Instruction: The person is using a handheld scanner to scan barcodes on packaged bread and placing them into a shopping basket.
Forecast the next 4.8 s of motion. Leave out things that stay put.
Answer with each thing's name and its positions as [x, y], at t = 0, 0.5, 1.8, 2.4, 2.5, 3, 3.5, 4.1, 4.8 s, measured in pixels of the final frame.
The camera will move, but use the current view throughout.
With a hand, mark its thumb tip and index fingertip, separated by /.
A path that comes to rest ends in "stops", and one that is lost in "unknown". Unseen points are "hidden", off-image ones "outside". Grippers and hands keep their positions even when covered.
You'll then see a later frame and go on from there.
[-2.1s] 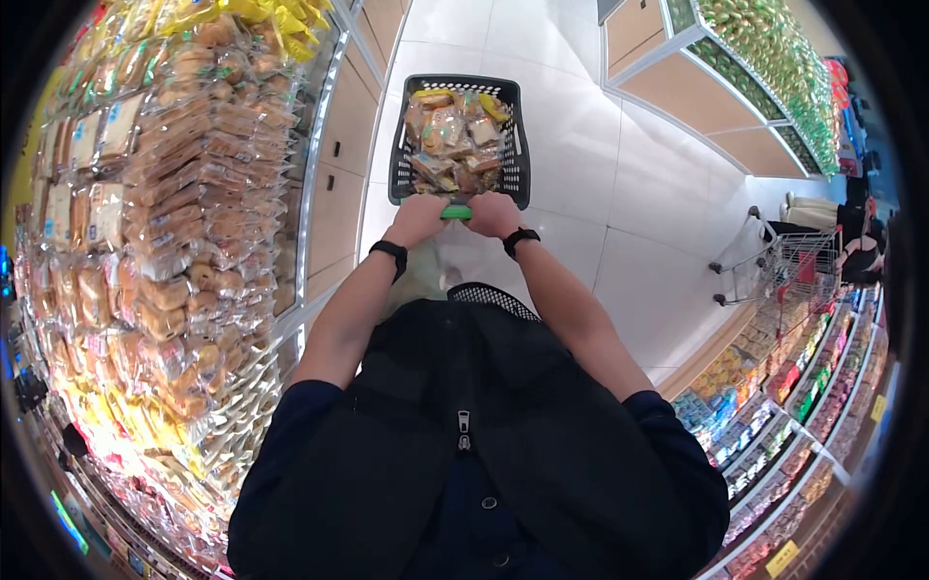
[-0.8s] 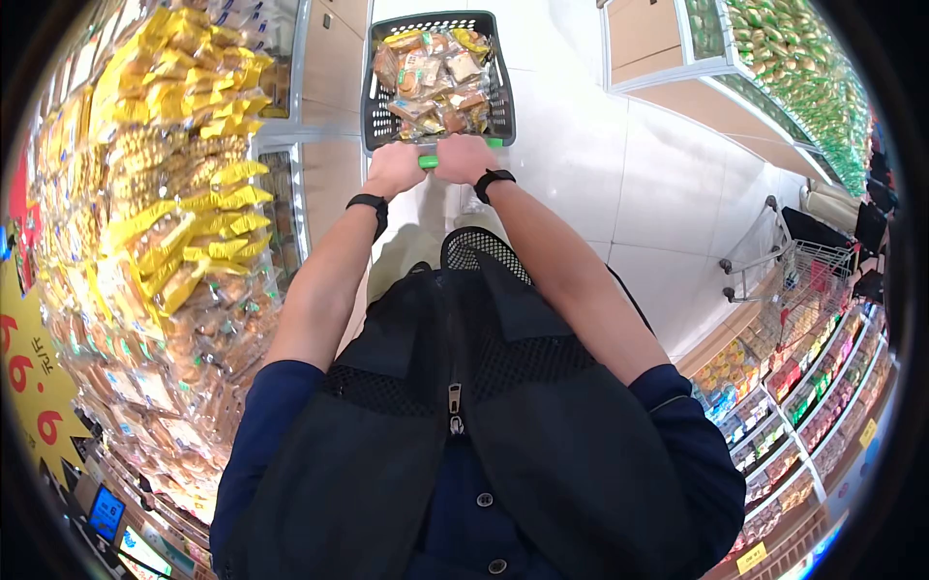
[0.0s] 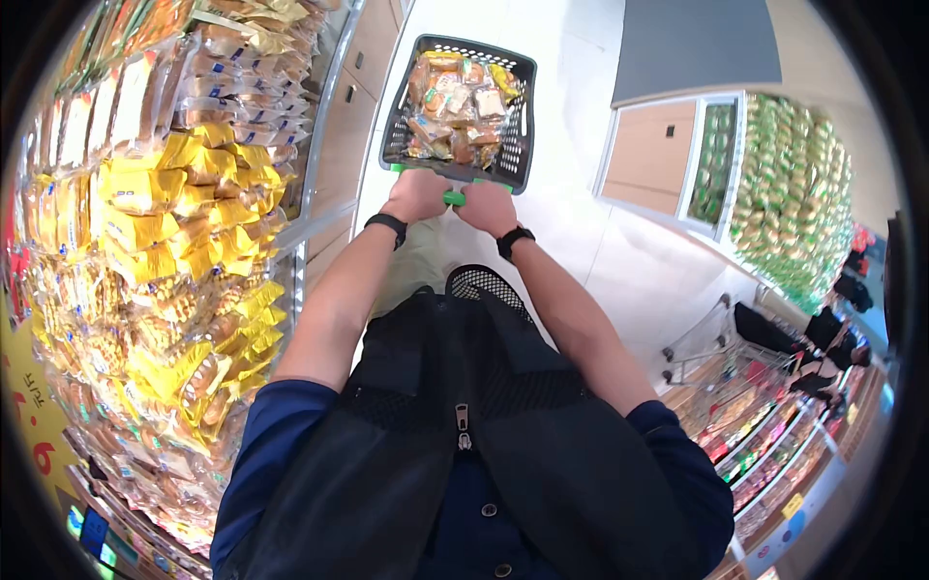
black wheeled shopping basket with green handle: [459, 113] [449, 55] [472, 46] [510, 90] [510, 90] [490, 155] [462, 232] [439, 218] [418, 263]
packaged sliced bread with light blue label: hidden hidden [447, 94] [413, 148] [405, 163] [382, 301] [327, 461] [205, 473] [208, 489]
left hand: [441, 193]/[440, 187] [438, 172]/[437, 168] [458, 165]/[458, 153] [401, 150]/[398, 144] [391, 175]/[384, 167] [369, 350]/[352, 333] [325, 512]/[311, 503] [212, 524]/[206, 520] [244, 518]/[221, 516]
right hand: [456, 197]/[468, 194] [453, 86]/[461, 95] [471, 95]/[464, 106] [450, 197]/[447, 194] [453, 211]/[447, 203] [468, 214]/[473, 190] [456, 264]/[466, 251] [449, 261]/[460, 251] [430, 300]/[444, 292]

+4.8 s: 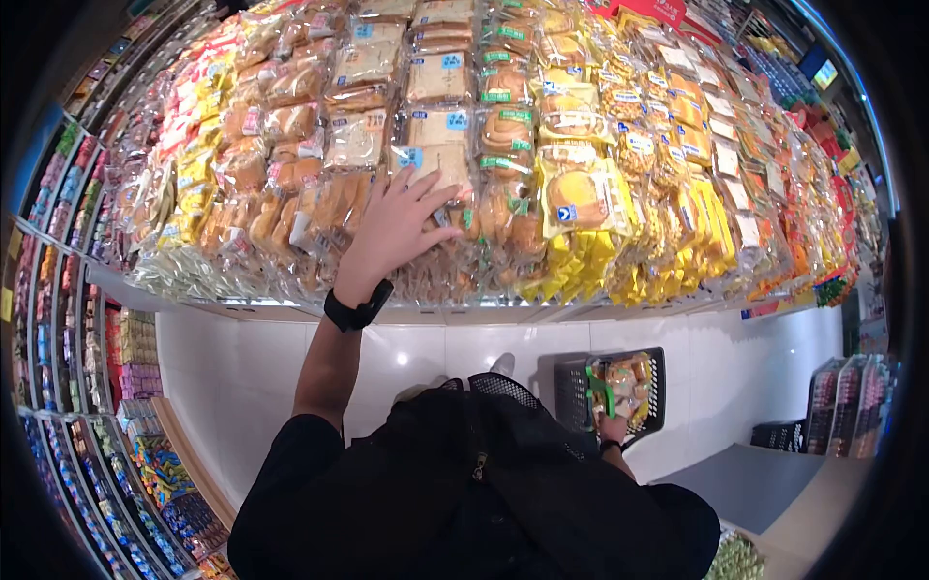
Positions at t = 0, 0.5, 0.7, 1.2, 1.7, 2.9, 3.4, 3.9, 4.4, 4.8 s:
black wheeled shopping basket with green handle: [614, 393] [583, 405] [588, 403] [626, 403] [659, 412] [712, 380] [732, 400] [748, 400] [760, 376] [764, 365]
left hand: [454, 231]/[453, 187] [436, 246]/[442, 203] [473, 271]/[484, 234] [574, 399]/[591, 390] [603, 407]/[606, 405] [674, 387]/[672, 385] [700, 395]/[697, 390] [717, 394]/[713, 391] [735, 385]/[732, 383] [742, 378]/[739, 378]
right hand: [601, 411]/[605, 418] [568, 415]/[574, 419] [569, 417]/[576, 419] [580, 409]/[587, 418] [606, 415]/[604, 416] [676, 395]/[673, 398] [701, 403]/[696, 403] [722, 405]/[718, 403] [737, 388]/[734, 389] [757, 402]/[759, 401]

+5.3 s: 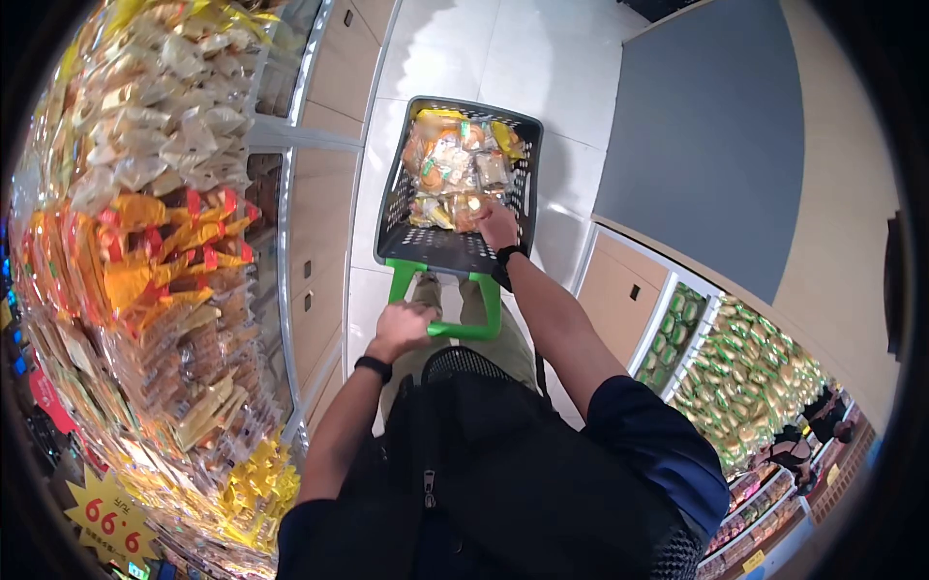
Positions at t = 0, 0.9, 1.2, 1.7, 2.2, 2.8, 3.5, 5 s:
black wheeled shopping basket with green handle: [460, 186] [458, 154] [461, 152] [460, 175] [404, 374] [410, 337] [444, 408] [408, 458]
packaged sesame toast with beige label: [453, 164] [444, 143] [446, 135] [447, 175] [326, 370] [299, 474] [375, 514] [332, 568]
left hand: [432, 322]/[426, 317] [429, 292]/[422, 293] [435, 292]/[426, 296] [433, 322]/[433, 309] [324, 392]/[323, 367] [292, 474]/[291, 454] [365, 508]/[362, 489] [318, 558]/[317, 551]
right hand: [482, 213]/[482, 213] [449, 158]/[454, 164] [446, 148]/[450, 155] [466, 194]/[466, 198] [378, 369]/[375, 359] [409, 341]/[422, 328] [428, 398]/[440, 386] [416, 456]/[428, 444]

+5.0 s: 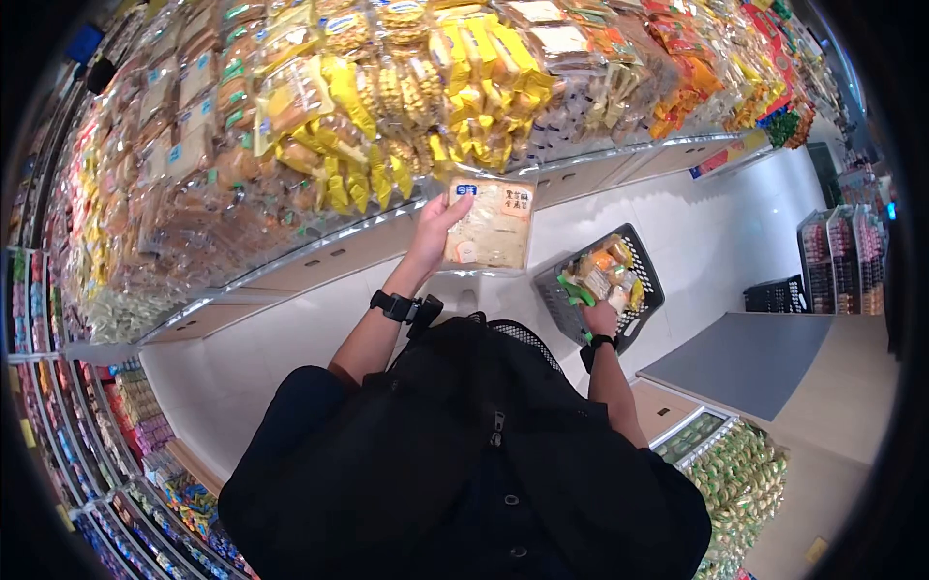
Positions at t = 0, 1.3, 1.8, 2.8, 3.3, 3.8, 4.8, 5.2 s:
black wheeled shopping basket with green handle: [604, 289] [414, 353] [385, 344] [450, 358] [523, 359] [589, 329] [689, 268] [700, 263]
packaged sesame toast with beige label: [489, 223] [156, 174] [160, 157] stops
left hand: [471, 197]/[482, 195] [98, 188]/[108, 183] [119, 185]/[111, 166] [162, 225]/[161, 208] [410, 320]/[419, 304] [515, 343]/[524, 341] [633, 293]/[639, 295] [659, 288]/[660, 287]
right hand: [584, 305]/[597, 309] [403, 341]/[419, 351] [377, 334]/[393, 346] [428, 344]/[441, 352] [475, 359]/[483, 359] [523, 356]/[526, 352] [638, 311]/[640, 313] [665, 304]/[669, 305]

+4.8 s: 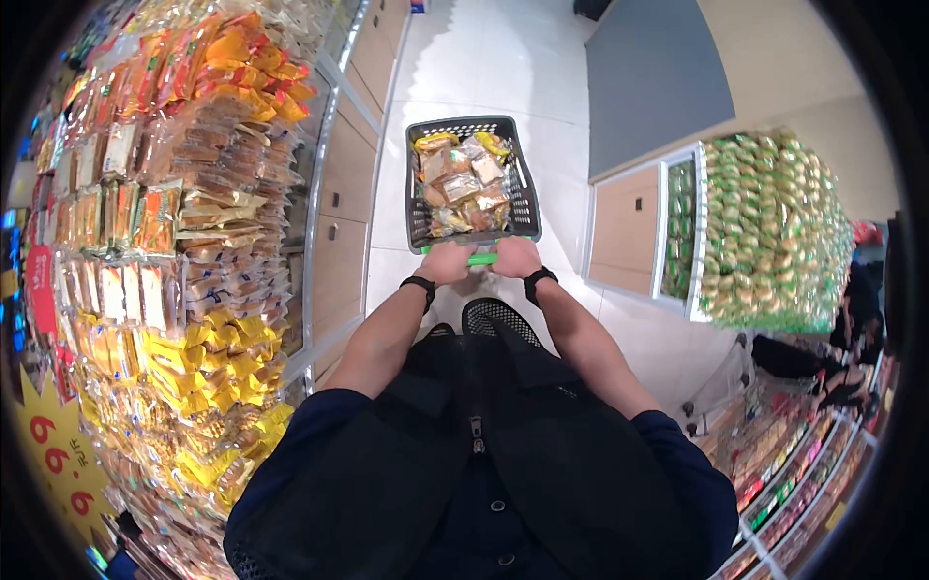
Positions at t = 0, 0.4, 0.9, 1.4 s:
black wheeled shopping basket with green handle: [469, 181] [473, 157] [467, 155] [440, 109]
left hand: [464, 262]/[473, 249] [478, 221]/[479, 215] [475, 224]/[482, 211] [457, 200]/[459, 193]
right hand: [489, 263]/[495, 256] [501, 226]/[508, 213] [500, 211]/[506, 218] [472, 145]/[482, 151]

